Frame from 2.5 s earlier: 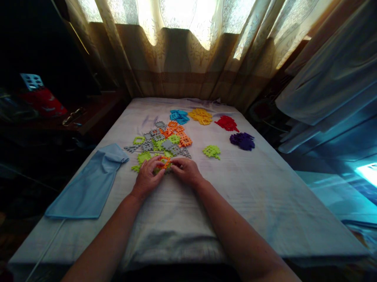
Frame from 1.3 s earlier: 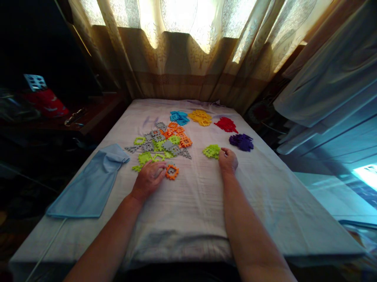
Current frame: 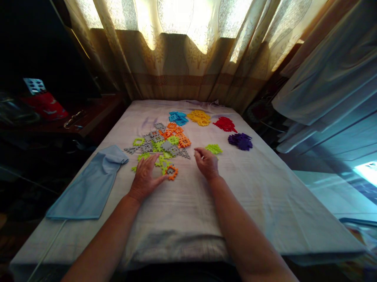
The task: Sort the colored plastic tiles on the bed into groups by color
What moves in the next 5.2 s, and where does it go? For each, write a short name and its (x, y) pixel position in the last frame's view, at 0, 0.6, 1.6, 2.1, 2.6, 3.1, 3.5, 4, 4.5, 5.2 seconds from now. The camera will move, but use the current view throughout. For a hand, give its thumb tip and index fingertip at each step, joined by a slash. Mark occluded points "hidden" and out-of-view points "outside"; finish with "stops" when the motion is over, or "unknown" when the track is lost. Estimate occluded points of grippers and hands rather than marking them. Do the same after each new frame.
lime green tile: (164, 165) (183, 158) (213, 152) hidden hidden hidden hidden hidden hidden hidden
lime green tile: hidden hidden (145, 161) (145, 160) (165, 165) (209, 150) (213, 153) (213, 157) hidden hidden
lime green triangular tile: hidden hidden hidden hidden (129, 173) (129, 173) (142, 171) stops
left hand: (166, 174)/(158, 155) (168, 174)/(164, 157) (145, 168)/(143, 165) (141, 165)/(142, 161) (156, 168)/(161, 165) (154, 168)/(156, 163) (147, 173)/(142, 163) (142, 172)/(139, 168) (143, 171)/(141, 164) (143, 172)/(137, 163)
right hand: (197, 153)/(193, 151) (186, 156)/(184, 154) (222, 153)/(222, 150) (227, 153)/(226, 150) (182, 164)/(181, 156) (212, 152)/(211, 151) (221, 154)/(221, 152) stops

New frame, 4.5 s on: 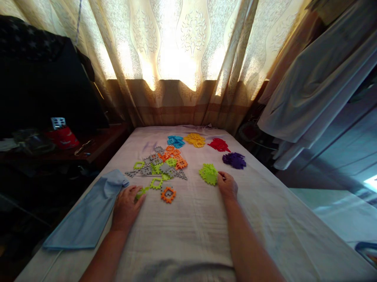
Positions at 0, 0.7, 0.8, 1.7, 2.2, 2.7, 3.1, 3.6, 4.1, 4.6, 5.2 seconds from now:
lime green triangular tile: (141, 193) (141, 193) (141, 192) (150, 187) (177, 182) (212, 176) hidden hidden hidden hidden hidden
lime green square frame tile: (156, 183) (156, 183) (156, 183) (156, 183) (156, 183) (156, 183) (158, 182) (159, 182) (163, 180) (202, 162) (208, 168)
left hand: (143, 194)/(141, 187) (143, 195)/(137, 186) (142, 195)/(137, 186) (151, 192)/(145, 180) (178, 188)/(175, 172) (150, 174)/(150, 168) (158, 184)/(156, 178) (158, 180)/(158, 177) (159, 178)/(159, 175) (158, 177)/(157, 170) (156, 176)/(157, 173)
right hand: (219, 175)/(217, 173) (218, 176)/(217, 174) (219, 176)/(217, 174) (202, 176)/(198, 174) (184, 181)/(183, 178) (221, 171)/(221, 172) (221, 172)/(221, 173) (201, 172)/(198, 171) (166, 179)/(164, 177) (205, 161)/(204, 161) (214, 162)/(213, 163)

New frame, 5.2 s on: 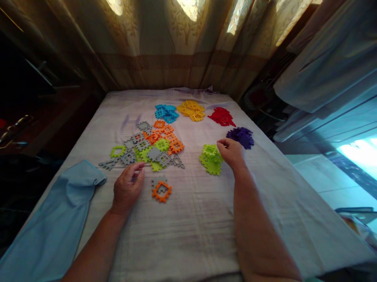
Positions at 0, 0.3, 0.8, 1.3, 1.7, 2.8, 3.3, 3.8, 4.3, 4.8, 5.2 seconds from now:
orange square frame tile: (162, 192) (162, 192) (162, 192) (162, 192) (162, 192) (163, 190) (156, 177) stops
solid lime green tile: (157, 166) (157, 166) (157, 166) (153, 170) (155, 172) (204, 147) hidden hidden hidden hidden hidden
lime green tile: hidden hidden hidden hidden hidden (145, 157) (145, 157) (145, 157) (149, 159) (214, 150) (212, 154)
solid gray square tile: (154, 154) (154, 154) (154, 154) (155, 159) (167, 164) stops
gray slotted square tile: (164, 160) (164, 160) (167, 160) hidden hidden (171, 177) stops
gray triangular tile: (177, 161) (179, 161) (183, 161) stops
left hand: (142, 171)/(144, 165) (142, 171)/(144, 165) (154, 177)/(156, 168) (151, 176)/(151, 176) (149, 178)/(153, 173) (168, 195)/(169, 175) (154, 175)/(152, 162) (143, 170)/(143, 160) stops
right hand: (218, 144)/(216, 145) (180, 155)/(176, 151) (168, 165)/(169, 165) (160, 178)/(159, 172) (162, 179)/(160, 175) (209, 144)/(207, 143) (187, 150)/(184, 149) (152, 165)/(153, 164) (149, 165)/(147, 157) (214, 148)/(218, 143) (222, 150)/(223, 149)

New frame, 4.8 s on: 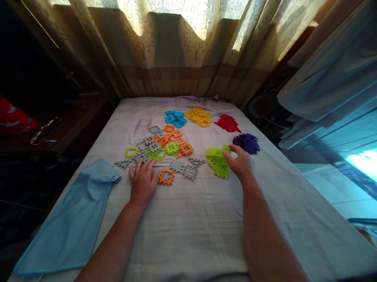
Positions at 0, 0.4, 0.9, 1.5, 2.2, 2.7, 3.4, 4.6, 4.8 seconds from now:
lime green tile: (172, 147) (172, 147) (172, 147) (170, 148) (169, 150) (224, 150) hidden hidden hidden
lime green tile: (156, 156) (156, 156) (156, 156) (156, 156) (156, 156) (156, 156) (156, 156) (196, 159) (223, 169)
left hand: (155, 171)/(155, 161) (155, 171)/(155, 162) (155, 172)/(158, 164) (156, 172)/(158, 163) (156, 172)/(159, 166) (156, 172)/(159, 166) (153, 171)/(155, 165) (152, 175)/(145, 163) (151, 175)/(146, 164)
right hand: (222, 152)/(225, 147) (229, 154)/(230, 154) (183, 152)/(181, 145) (176, 153)/(174, 150) (173, 154)/(171, 147) (223, 156)/(226, 149) (212, 161)/(209, 157) (201, 163)/(200, 162) (221, 168)/(220, 167)

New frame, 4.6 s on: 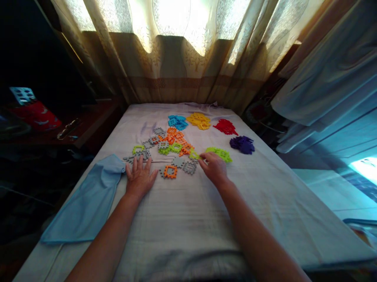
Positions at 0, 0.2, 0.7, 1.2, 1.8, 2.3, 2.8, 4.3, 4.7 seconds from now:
orange square frame tile: (170, 172) (170, 172) (170, 172) (170, 172) (170, 172) (170, 172) (158, 173) (169, 174) (169, 174)
lime green tile: (195, 156) (219, 165) (218, 167) hidden hidden hidden hidden hidden hidden
left hand: (155, 170)/(150, 159) (155, 170)/(150, 160) (164, 156)/(164, 151) (164, 150)/(165, 149) (205, 151)/(205, 152) (203, 161)/(205, 159) (183, 163)/(186, 160) (178, 152)/(176, 149) (165, 152)/(162, 152)
right hand: (200, 159)/(199, 158) (218, 164)/(217, 163) (227, 162)/(225, 164) (235, 158)/(232, 160) (237, 156)/(233, 159) (236, 156)/(232, 157) stops

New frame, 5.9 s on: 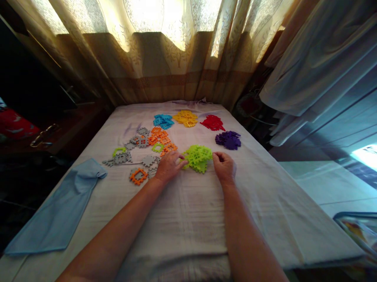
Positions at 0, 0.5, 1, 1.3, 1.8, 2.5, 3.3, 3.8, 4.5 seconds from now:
lime green open frame tile: (158, 147) (158, 148) (186, 155) (194, 156) (192, 156) hidden hidden hidden hidden
left hand: (184, 161)/(182, 160) (155, 152)/(156, 152) (187, 156)/(188, 155) (195, 160)/(195, 156) (125, 150)/(122, 151) (127, 150)/(118, 151) unknown

